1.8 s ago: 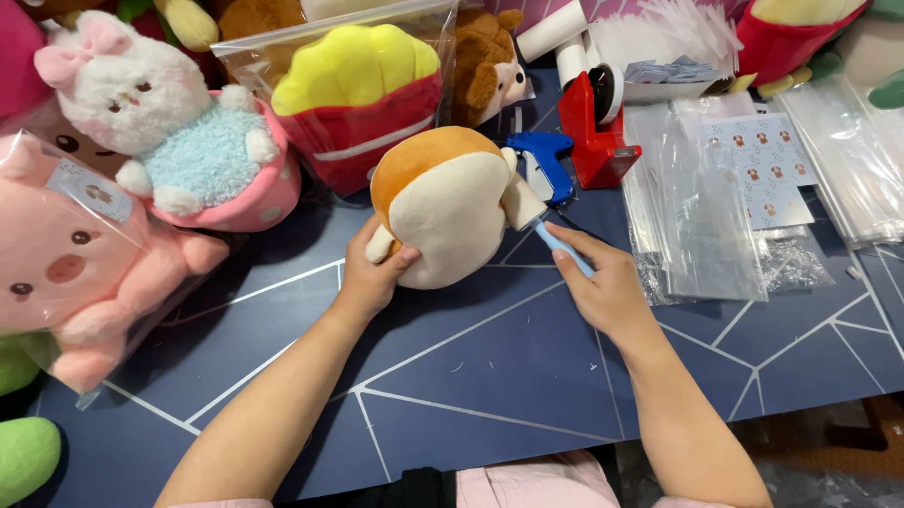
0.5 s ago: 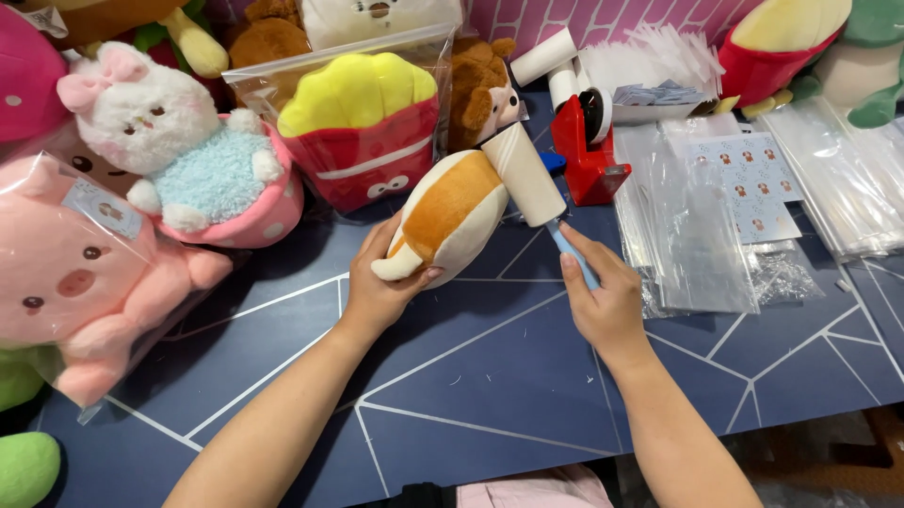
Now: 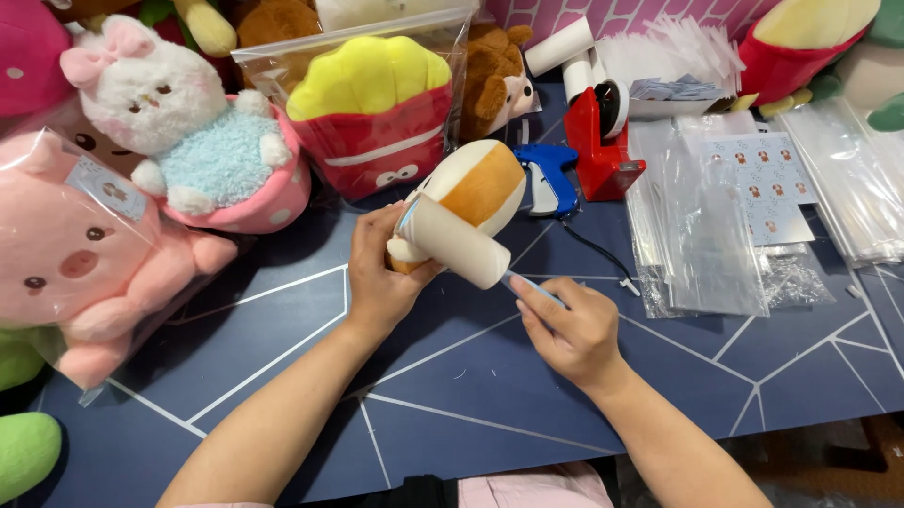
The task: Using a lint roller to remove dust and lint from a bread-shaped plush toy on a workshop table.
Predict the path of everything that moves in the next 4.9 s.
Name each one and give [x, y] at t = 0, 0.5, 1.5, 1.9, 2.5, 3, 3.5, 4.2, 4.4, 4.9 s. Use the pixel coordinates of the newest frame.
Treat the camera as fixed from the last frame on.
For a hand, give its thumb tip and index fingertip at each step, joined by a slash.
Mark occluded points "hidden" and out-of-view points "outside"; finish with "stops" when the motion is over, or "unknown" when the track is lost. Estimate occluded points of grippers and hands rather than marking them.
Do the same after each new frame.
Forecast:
bread-shaped plush toy: [463, 200] [460, 207] [461, 209] [456, 208] [463, 208] [459, 211] [455, 210] [468, 216] [478, 221] [467, 215]
lint roller with light blue handle: [477, 257] [551, 194] [559, 200] [504, 237] [578, 186] [549, 197] [543, 206] [553, 185] [573, 177] [585, 181]
left hand: [448, 258]/[408, 211] [454, 257]/[415, 211] [455, 260]/[416, 210] [451, 258]/[415, 209] [457, 260]/[418, 211] [457, 259]/[417, 210] [454, 259]/[414, 210] [456, 266]/[421, 216] [458, 271]/[425, 220] [451, 263]/[416, 214]
right hand: [525, 298]/[517, 281] [581, 254]/[577, 228] [581, 268]/[577, 240] [543, 298]/[531, 273] [601, 249]/[596, 224] [577, 254]/[570, 229] [580, 256]/[581, 234] [575, 247]/[576, 223] [593, 233]/[594, 209] [594, 243]/[598, 217]

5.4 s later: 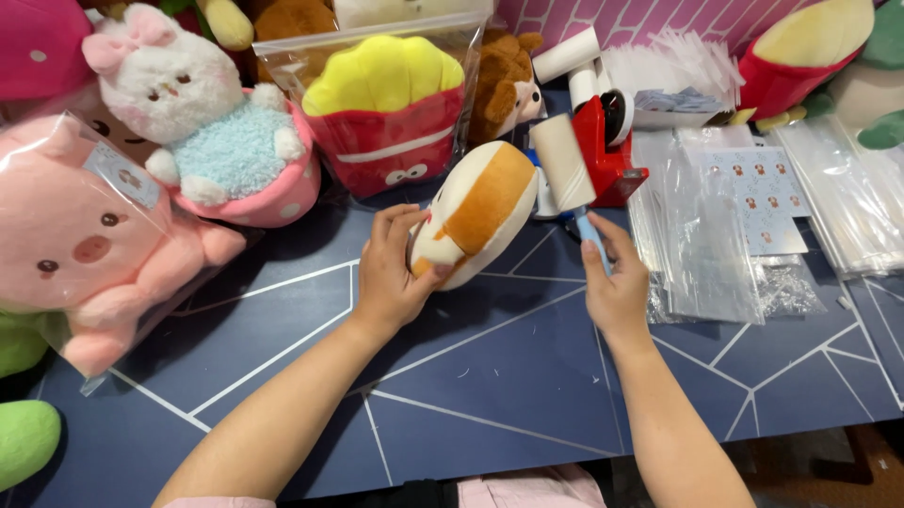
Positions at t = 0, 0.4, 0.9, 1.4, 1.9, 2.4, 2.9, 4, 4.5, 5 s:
bread-shaped plush toy: [475, 214] [494, 246] [494, 255] [508, 258] [481, 238] [438, 211] [444, 211] [463, 234] [467, 232] [459, 228]
lint roller with light blue handle: [572, 188] [538, 180] [497, 171] [533, 173] [624, 180] [513, 230] [478, 276] [558, 190] [552, 187] [517, 212]
left hand: [455, 265]/[426, 219] [448, 273]/[433, 207] [438, 264]/[432, 200] [473, 287]/[454, 243] [437, 224]/[448, 212] [378, 206]/[425, 201] [381, 199]/[432, 206] [407, 204]/[429, 213] [413, 215]/[421, 191] [403, 209]/[422, 197]
right hand: [589, 237]/[589, 212] [539, 265]/[529, 242] [547, 255]/[537, 233] [566, 255]/[562, 226] [623, 245]/[632, 221] [538, 274]/[534, 257] [523, 296]/[516, 280] [573, 246]/[574, 222] [571, 241]/[569, 217] [540, 263]/[541, 236]

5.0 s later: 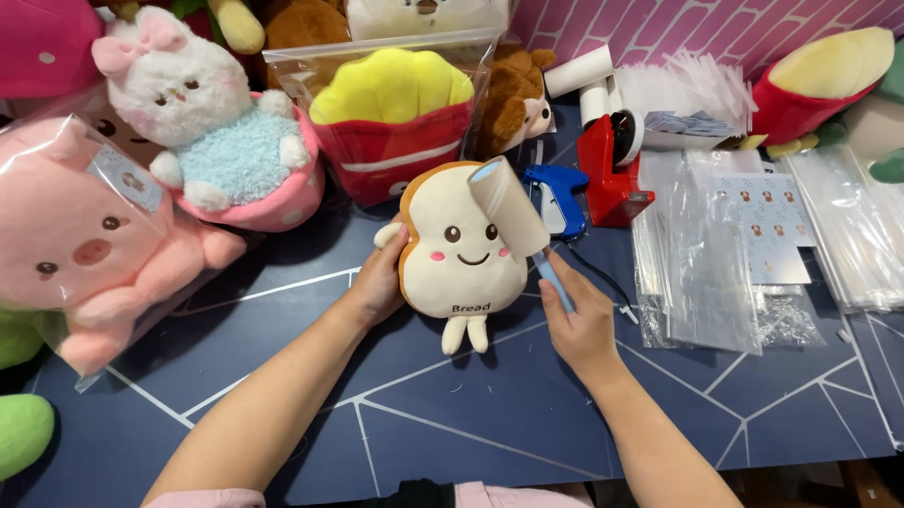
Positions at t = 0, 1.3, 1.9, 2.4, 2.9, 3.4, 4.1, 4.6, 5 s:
lint roller with light blue handle: [523, 229] [520, 265] [488, 291] [502, 264] [536, 255] [540, 268] [510, 266] [532, 223] [525, 234]
left hand: [408, 220]/[427, 207] [400, 218]/[436, 211] [401, 219]/[434, 211] [406, 219]/[434, 208] [397, 211]/[437, 219] [392, 210]/[437, 224] [390, 207]/[435, 222] [400, 215]/[432, 221] [401, 215]/[430, 212]
right hand: [542, 282]/[546, 255] [549, 312]/[544, 288] [525, 325]/[524, 303] [532, 309]/[536, 285] [563, 302]/[567, 280] [559, 313]/[558, 293] [539, 302]/[542, 283] [553, 266]/[554, 256] [542, 279]/[542, 268]

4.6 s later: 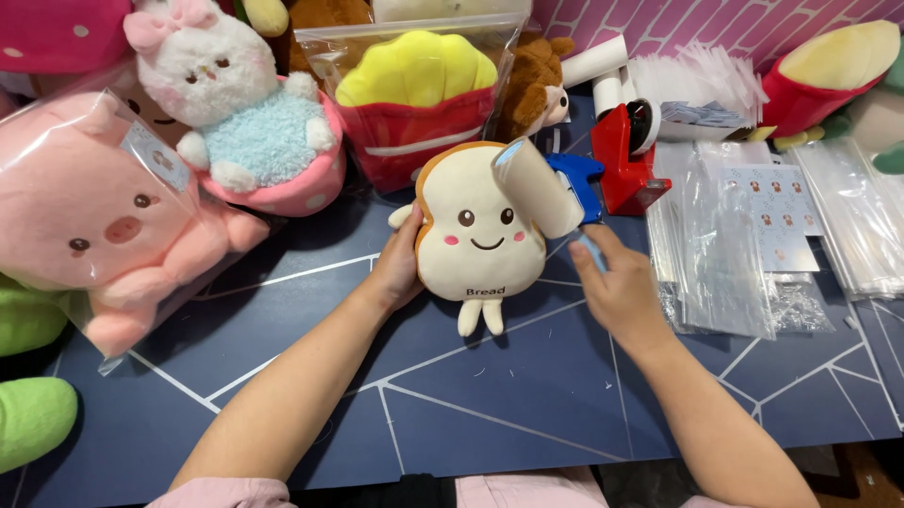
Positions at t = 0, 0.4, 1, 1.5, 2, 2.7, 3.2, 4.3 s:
lint roller with light blue handle: [552, 209] [546, 219] [551, 189] [546, 220] [484, 326] [521, 299] [510, 310] [536, 248]
left hand: [421, 200]/[451, 207] [421, 200]/[448, 199] [425, 207]/[439, 186] [428, 202]/[441, 181] [424, 199]/[463, 208] stops
right hand: [573, 250]/[573, 241] [565, 263]/[562, 252] [571, 237]/[574, 232] [573, 268]/[575, 261] [525, 342]/[527, 323] [549, 325]/[552, 307] [539, 337]/[540, 317] [554, 294]/[556, 281]

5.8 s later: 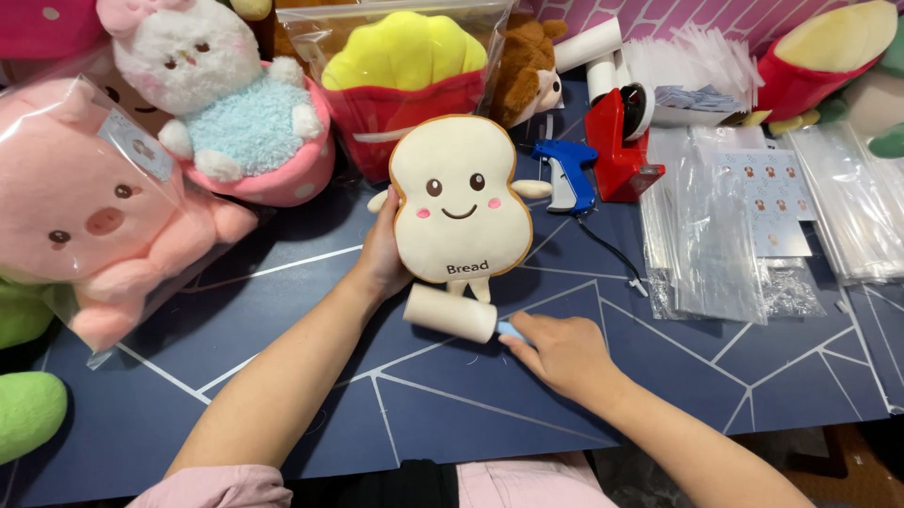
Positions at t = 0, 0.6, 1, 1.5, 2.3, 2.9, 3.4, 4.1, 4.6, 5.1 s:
lint roller with light blue handle: [475, 322] [467, 306] [528, 221] [527, 217] [458, 241] [468, 300] [468, 292] [470, 311] [483, 308] [486, 247]
left hand: [391, 183]/[435, 194] [397, 191]/[431, 196] [405, 183]/[447, 182] [409, 190]/[445, 182] [407, 186]/[453, 187] [405, 185]/[448, 189] [405, 184]/[447, 186] [395, 181]/[447, 192] [393, 178]/[445, 190] [401, 182]/[444, 191]
right hand: [508, 338]/[521, 333] [502, 324]/[512, 316] [548, 260]/[556, 263] [549, 258]/[556, 253] [499, 265]/[509, 266] [503, 314]/[515, 314] [502, 311]/[516, 308] [508, 326]/[515, 321] [518, 323]/[523, 312] [518, 289]/[516, 270]

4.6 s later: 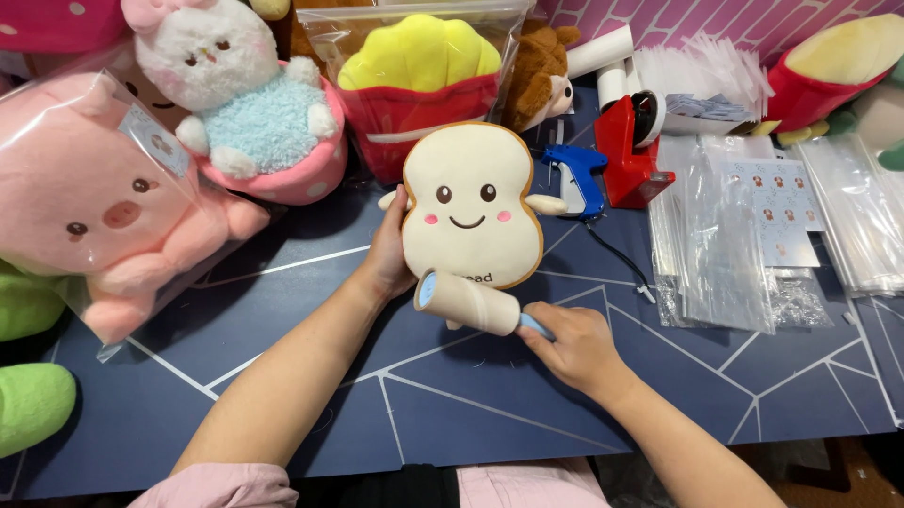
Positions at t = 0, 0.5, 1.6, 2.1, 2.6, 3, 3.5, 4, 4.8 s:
bread-shaped plush toy: [470, 206] [476, 207] [482, 214] [479, 216] [473, 208] [463, 196] [492, 202] stops
lint roller with light blue handle: [490, 310] [496, 249] [486, 317] [510, 326] [519, 319] [629, 244] [589, 201] [491, 313] [582, 229]
left hand: [405, 179]/[455, 192] [412, 182]/[455, 193] [424, 188]/[464, 190] [424, 186]/[463, 196] [407, 181]/[455, 186] [444, 224]/[409, 161] [481, 263]/[453, 187] [466, 256]/[450, 193] [482, 264]/[455, 180]
right hand: [526, 325]/[530, 315] [527, 292]/[525, 273] [542, 332]/[520, 315] [557, 341]/[542, 328] [560, 343]/[550, 330] [632, 294]/[642, 278] [617, 251]/[622, 230] [551, 348]/[540, 329] [597, 290]/[597, 268]

